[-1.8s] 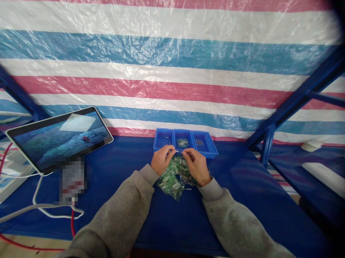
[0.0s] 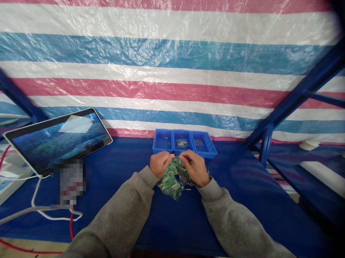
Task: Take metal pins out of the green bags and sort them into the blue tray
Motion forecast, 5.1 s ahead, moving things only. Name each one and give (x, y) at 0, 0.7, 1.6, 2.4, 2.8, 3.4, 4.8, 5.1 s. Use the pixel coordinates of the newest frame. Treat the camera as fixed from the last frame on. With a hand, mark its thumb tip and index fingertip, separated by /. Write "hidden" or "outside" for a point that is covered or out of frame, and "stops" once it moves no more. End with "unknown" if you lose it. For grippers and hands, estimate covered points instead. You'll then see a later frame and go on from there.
left hand: (173, 156)/(171, 163) (174, 156)/(174, 159) (174, 157)/(178, 154) (175, 158)/(177, 155) (174, 157)/(175, 155) (174, 157)/(175, 156) (173, 155)/(173, 151) (173, 156)/(173, 151)

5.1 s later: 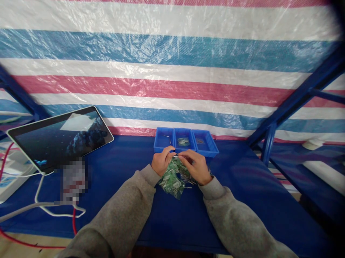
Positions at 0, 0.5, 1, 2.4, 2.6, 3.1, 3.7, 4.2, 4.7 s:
left hand: (174, 154)/(175, 150) (176, 155)/(176, 152) (173, 152)/(174, 153) (177, 157)/(178, 156) (175, 155)/(177, 155) (175, 154)/(175, 154) (176, 155)/(176, 152) (177, 156)/(176, 150) (176, 154)/(176, 156)
right hand: (180, 158)/(178, 158) (184, 154)/(182, 154) (181, 156)/(180, 154) (182, 155)/(180, 158) (185, 152)/(183, 157) (185, 153)/(183, 157) (183, 156)/(179, 155) stops

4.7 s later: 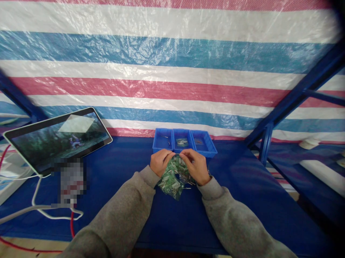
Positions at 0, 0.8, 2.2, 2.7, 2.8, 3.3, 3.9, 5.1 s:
left hand: (174, 155)/(174, 157) (173, 155)/(175, 153) (175, 154)/(175, 153) (172, 152)/(171, 153) (171, 152)/(170, 154) (174, 155)/(178, 151) (175, 154)/(175, 149) (174, 155)/(175, 157)

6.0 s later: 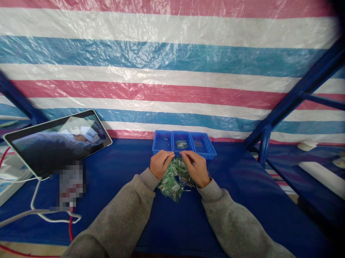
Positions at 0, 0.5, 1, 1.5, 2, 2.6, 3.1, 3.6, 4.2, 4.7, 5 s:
small metal pin: (175, 154) (167, 142) stops
small green plastic bag: hidden hidden (179, 163) (179, 162) (181, 157) (177, 154) (176, 156) stops
left hand: (173, 157)/(175, 156) (166, 143)/(164, 131) (166, 151)/(170, 149) (167, 154)/(172, 154) (173, 156)/(176, 150) (176, 157)/(172, 165) (174, 157)/(175, 161) (172, 152)/(172, 149) (174, 155)/(174, 152) (176, 158)/(176, 155) (176, 157)/(176, 156)
right hand: (184, 155)/(180, 155) (185, 155)/(180, 155) (176, 166)/(175, 161) (176, 166)/(176, 163) (187, 154)/(185, 155) (183, 156)/(184, 152) (182, 158)/(180, 158) (183, 158)/(181, 155) (186, 157)/(179, 152) (183, 157)/(180, 155) (184, 157)/(182, 148)

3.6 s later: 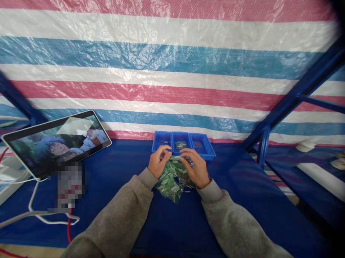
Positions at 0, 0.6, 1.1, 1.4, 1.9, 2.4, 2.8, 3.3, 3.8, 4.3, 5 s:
small green plastic bag: (175, 158) (175, 158) (176, 158) (175, 158) (176, 160) (175, 156) (177, 160) (173, 160) (175, 158) (179, 141) (179, 143)
left hand: (171, 153)/(172, 150) (173, 156)/(173, 153) (176, 159)/(176, 156) (175, 158)/(175, 157) (173, 156)/(175, 154) (174, 156)/(171, 149) (175, 159)/(176, 157) (170, 153)/(170, 154) (173, 158)/(173, 160) (170, 155)/(171, 154) (166, 156)/(167, 156)
right hand: (182, 159)/(180, 156) (185, 158)/(178, 153) (182, 158)/(179, 156) (183, 158)/(181, 149) (184, 158)/(180, 157) (185, 157)/(181, 149) (184, 157)/(180, 156) (181, 161)/(176, 157) (178, 161)/(178, 162) (189, 150)/(188, 145) (176, 166)/(176, 163)

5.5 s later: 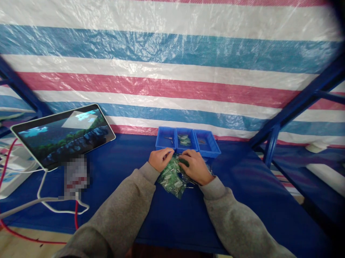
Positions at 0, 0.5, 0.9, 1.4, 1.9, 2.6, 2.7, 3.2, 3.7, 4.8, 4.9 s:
small green plastic bag: (183, 162) (182, 160) (183, 156) (183, 154) (180, 155) (181, 150) stops
left hand: (173, 154)/(175, 153) (176, 154)/(177, 154) (179, 146)/(182, 144) (183, 157)/(182, 149) (179, 154)/(178, 155) (178, 150)/(175, 144) (179, 150)/(174, 145) (182, 154)/(181, 152) (178, 150)/(176, 148) (177, 148)/(176, 148) (176, 147)/(176, 148)
right hand: (180, 163)/(178, 158) (181, 159)/(180, 161) (187, 153)/(185, 153) (191, 151)/(188, 151) (183, 156)/(182, 154) (191, 152)/(185, 144) (189, 155)/(183, 146) (187, 153)/(185, 153) (188, 154)/(186, 144) (191, 153)/(184, 147) (188, 155)/(183, 149)

